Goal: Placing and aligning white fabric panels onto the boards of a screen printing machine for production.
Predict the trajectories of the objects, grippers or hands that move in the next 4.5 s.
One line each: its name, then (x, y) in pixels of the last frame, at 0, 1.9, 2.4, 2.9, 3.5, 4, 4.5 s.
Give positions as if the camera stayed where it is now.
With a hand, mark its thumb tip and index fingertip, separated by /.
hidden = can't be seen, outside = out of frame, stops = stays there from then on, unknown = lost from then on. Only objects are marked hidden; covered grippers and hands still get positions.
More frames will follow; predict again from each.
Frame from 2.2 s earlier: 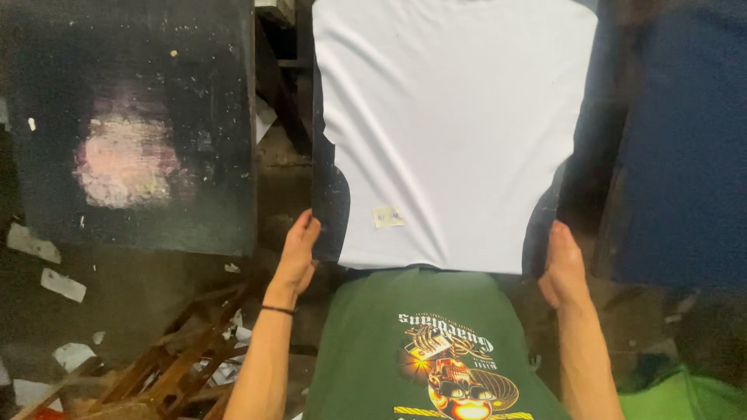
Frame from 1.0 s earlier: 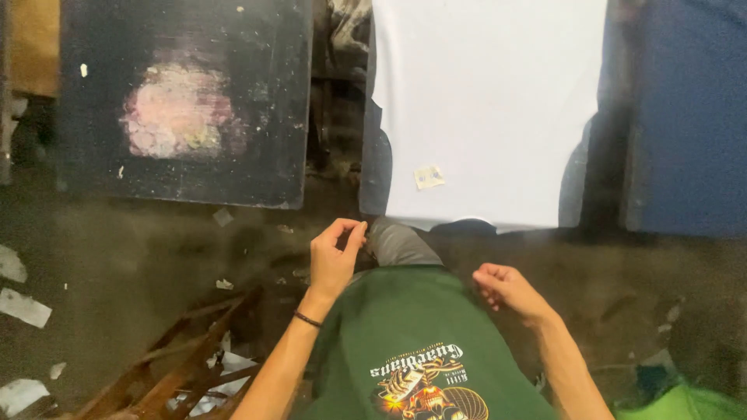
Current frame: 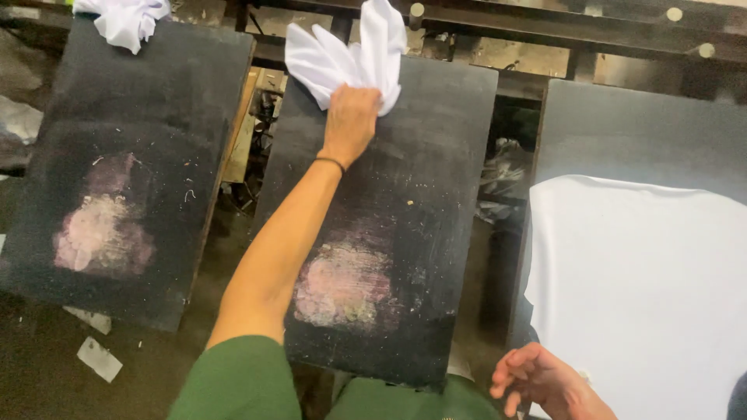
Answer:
white fabric panel: (348, 61) outside (254, 379) (336, 262) (328, 287) (365, 175) (447, 61)
left hand: (377, 101)/(375, 109) outside outside (218, 178)/(213, 163) (258, 368)/(268, 348) (263, 109)/(280, 119) outside

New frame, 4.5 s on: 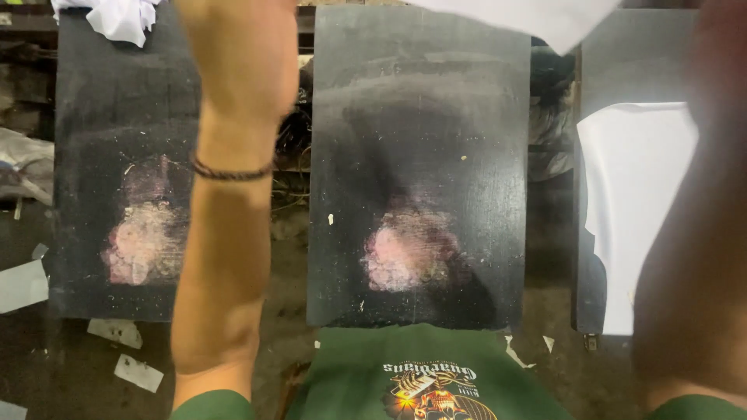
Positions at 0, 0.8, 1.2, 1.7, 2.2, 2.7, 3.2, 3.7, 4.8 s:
white fabric panel: (531, 16) (430, 119) (421, 182) (421, 230) (426, 212) stops
white fabric panel: (117, 16) (117, 16) (117, 16) (117, 16) (117, 16) (117, 16) (117, 16) outside outside
left hand: outside (358, 215)/(361, 215) (353, 288)/(357, 289) (352, 342)/(355, 341) (332, 339)/(325, 332) (302, 302)/(300, 298) (176, 108)/(160, 102) outside outside

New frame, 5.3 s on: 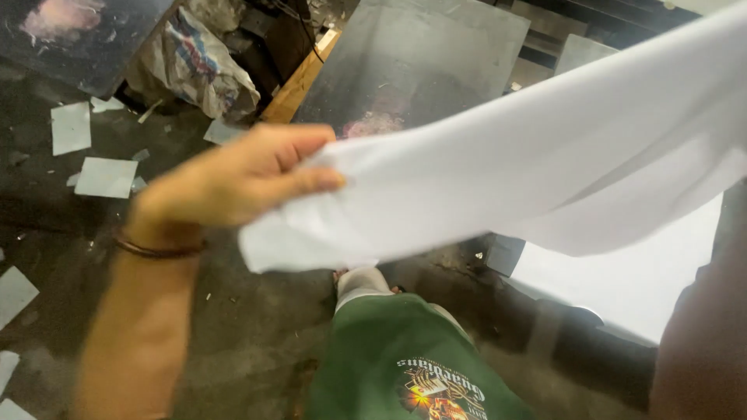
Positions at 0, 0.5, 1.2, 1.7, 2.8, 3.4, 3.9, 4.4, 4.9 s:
white fabric panel: (514, 175) (368, 170) (376, 171) (355, 133) (433, 3) (426, 48) (407, 83) (392, 122) (394, 120)
left hand: (337, 181)/(332, 189) (293, 229)/(293, 241) (306, 229)/(307, 239) (207, 83)/(236, 107) outside (343, 75)/(345, 91) (312, 124)/(322, 140) (285, 181)/(296, 195) (272, 189)/(272, 187)

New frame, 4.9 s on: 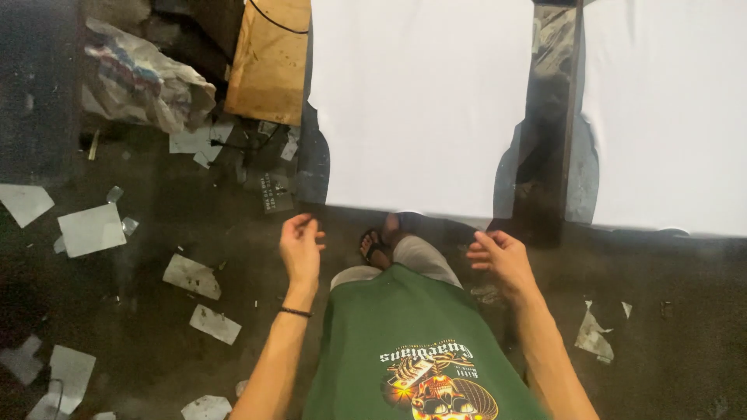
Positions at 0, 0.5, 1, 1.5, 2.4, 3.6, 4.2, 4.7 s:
white fabric panel: (418, 93) (418, 93) (422, 86) (422, 91) (421, 76) stops
left hand: (315, 222)/(311, 217) (308, 36)/(295, 30) outside outside (298, 87)/(301, 82) outside outside outside
right hand: (479, 233)/(479, 240) (538, 74)/(541, 73) (554, 0)/(549, 11) outside/(549, 1) (538, 98)/(545, 97) outside outside outside

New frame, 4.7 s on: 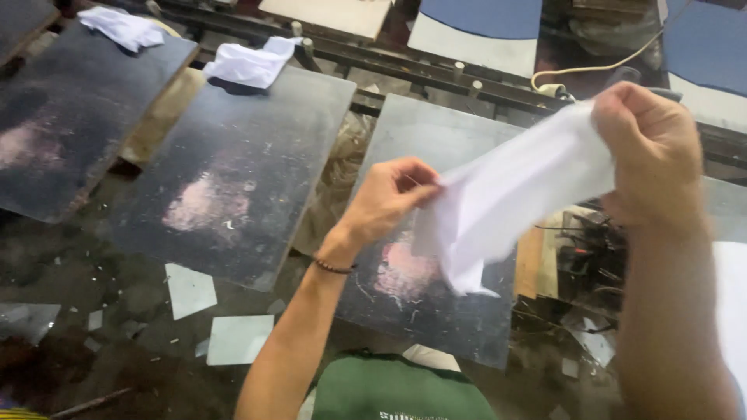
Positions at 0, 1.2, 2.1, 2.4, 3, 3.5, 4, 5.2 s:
white fabric panel: (514, 198) (485, 93) (446, 155) (445, 165) (431, 240) (422, 259) (427, 243) (439, 216)
left hand: (442, 190)/(439, 186) outside (366, 203)/(364, 207) (367, 224)/(358, 223) (338, 307)/(323, 305) (331, 332)/(317, 330) (374, 342)/(367, 346) (374, 149)/(372, 151)
right hand: (593, 119)/(582, 131) (628, 6)/(638, 13) (507, 236)/(497, 237) (497, 263)/(499, 262) (500, 364)/(504, 360) (483, 387)/(487, 383) (443, 357)/(444, 340) (528, 192)/(528, 191)

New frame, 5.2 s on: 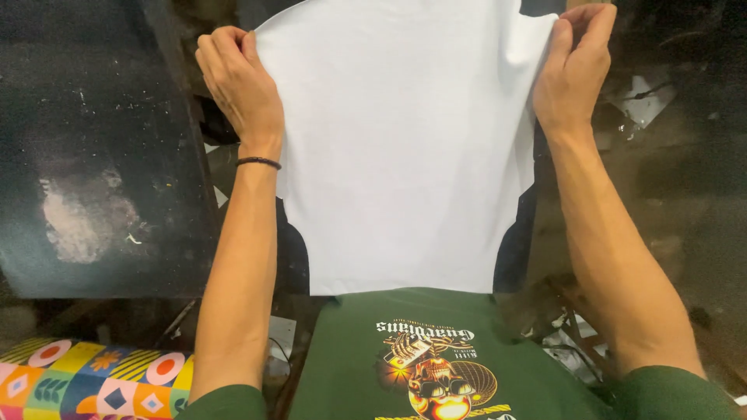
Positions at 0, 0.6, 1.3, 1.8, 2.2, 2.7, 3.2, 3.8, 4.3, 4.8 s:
white fabric panel: (403, 140) (405, 145) (406, 148) (411, 148) (405, 149) (431, 121) (448, 67) stops
left hand: (245, 37)/(246, 44) (220, 27)/(220, 31) (372, 68)/(379, 49) outside/(375, 5) (242, 208)/(226, 194) (259, 326)/(254, 312) (202, 338)/(214, 339) (97, 343)/(122, 334) outside outside
right hand: (568, 26)/(569, 24) (620, 3)/outside (600, 10)/(602, 2) (558, 149)/(562, 139) (496, 202)/(538, 185) (522, 210)/(548, 190) (366, 156)/(379, 162) outside outside outside

